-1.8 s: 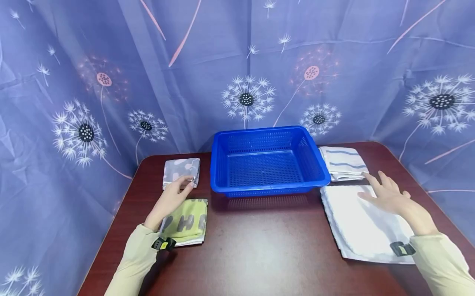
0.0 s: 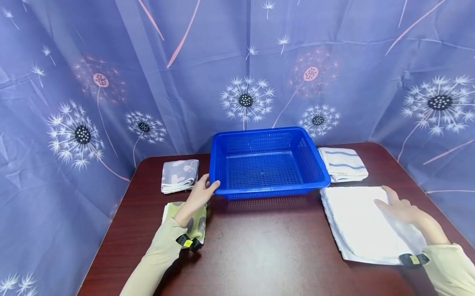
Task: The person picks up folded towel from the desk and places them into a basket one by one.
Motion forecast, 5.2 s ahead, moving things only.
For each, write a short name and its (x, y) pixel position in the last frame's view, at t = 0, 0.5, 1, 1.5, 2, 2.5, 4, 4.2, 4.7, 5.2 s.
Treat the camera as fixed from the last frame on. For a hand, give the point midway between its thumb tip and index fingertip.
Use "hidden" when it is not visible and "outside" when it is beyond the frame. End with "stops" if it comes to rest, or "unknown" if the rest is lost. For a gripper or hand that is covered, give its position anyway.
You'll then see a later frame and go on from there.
folded white towel: (368, 224) (368, 223) (368, 222) (368, 224) (368, 224) (367, 225) (365, 229) (365, 229) (363, 232) (361, 233)
right hand: (384, 192) (384, 192) (384, 193) (383, 194) (384, 194) (388, 195) (384, 199) (385, 200) (383, 202) (380, 203)

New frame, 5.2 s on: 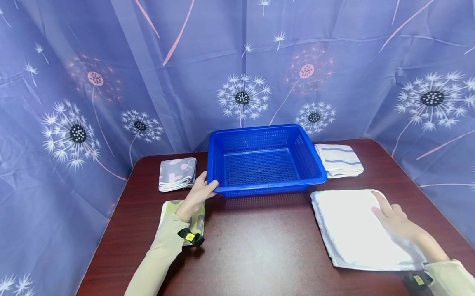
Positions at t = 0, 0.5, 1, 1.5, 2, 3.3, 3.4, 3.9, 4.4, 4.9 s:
folded white towel: (357, 228) (354, 229) (349, 231) (345, 232) (342, 234) (335, 237) (334, 237) (328, 240) (325, 240) (321, 241)
right hand: (376, 198) (371, 198) (367, 200) (362, 200) (359, 201) (351, 204) (350, 204) (344, 206) (342, 206) (339, 207)

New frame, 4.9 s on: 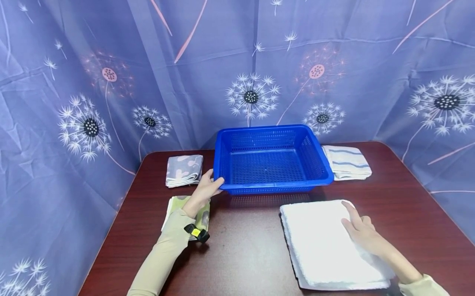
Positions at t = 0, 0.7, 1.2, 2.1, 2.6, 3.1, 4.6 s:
folded white towel: (326, 243) (319, 244) (314, 245) (307, 245) (304, 245) (298, 245) (287, 244)
right hand: (345, 209) (339, 211) (334, 211) (327, 211) (324, 211) (321, 212) (310, 213)

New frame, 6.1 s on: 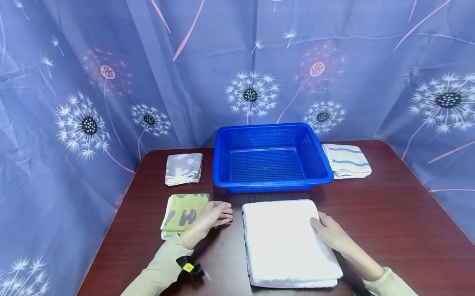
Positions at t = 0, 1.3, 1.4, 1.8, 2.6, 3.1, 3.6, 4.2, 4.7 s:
folded white towel: (286, 242) (285, 242) (284, 241) (281, 240) (279, 235) (278, 231) (276, 228) (277, 222) (275, 214)
left hand: (231, 208) (249, 210) (248, 210) (245, 206) (240, 200) (241, 197) (234, 192) (237, 185) (239, 180)
right hand: (316, 214) (314, 210) (314, 210) (310, 212) (308, 206) (307, 201) (308, 199) (309, 193) (309, 187)

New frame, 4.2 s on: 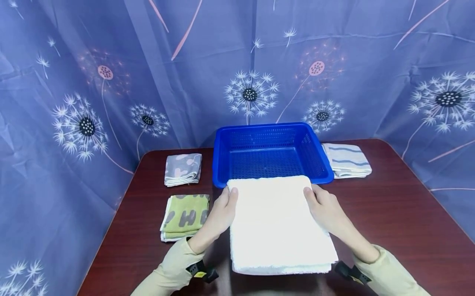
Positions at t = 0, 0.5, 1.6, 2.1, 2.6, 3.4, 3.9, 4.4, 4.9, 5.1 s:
folded white towel: (277, 223) (275, 215) (271, 200) (270, 193) (272, 188) (272, 180) (272, 175) (271, 171) (271, 167) (270, 166)
left hand: (237, 186) (239, 181) (237, 166) (237, 163) (239, 158) (242, 153) (242, 150) (242, 149) (242, 146) (241, 145)
right hand: (309, 194) (309, 188) (303, 174) (301, 168) (303, 163) (302, 157) (302, 152) (297, 149) (295, 146) (293, 144)

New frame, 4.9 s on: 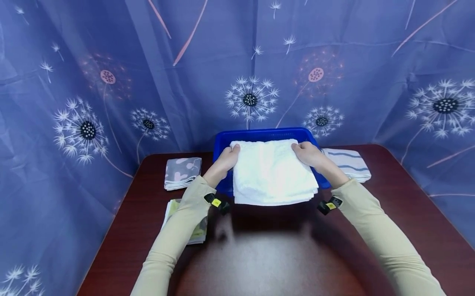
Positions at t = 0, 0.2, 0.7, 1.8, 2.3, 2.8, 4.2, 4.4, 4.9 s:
folded white towel: (271, 171) (270, 170) (270, 166) (269, 160) (267, 158) (265, 159) (266, 162) stops
left hand: (242, 150) (241, 149) (242, 144) (241, 141) (236, 139) (236, 140) (241, 144) (241, 146) (245, 147)
right hand: (294, 150) (293, 149) (293, 144) (293, 140) (291, 133) (289, 137) (287, 143) stops

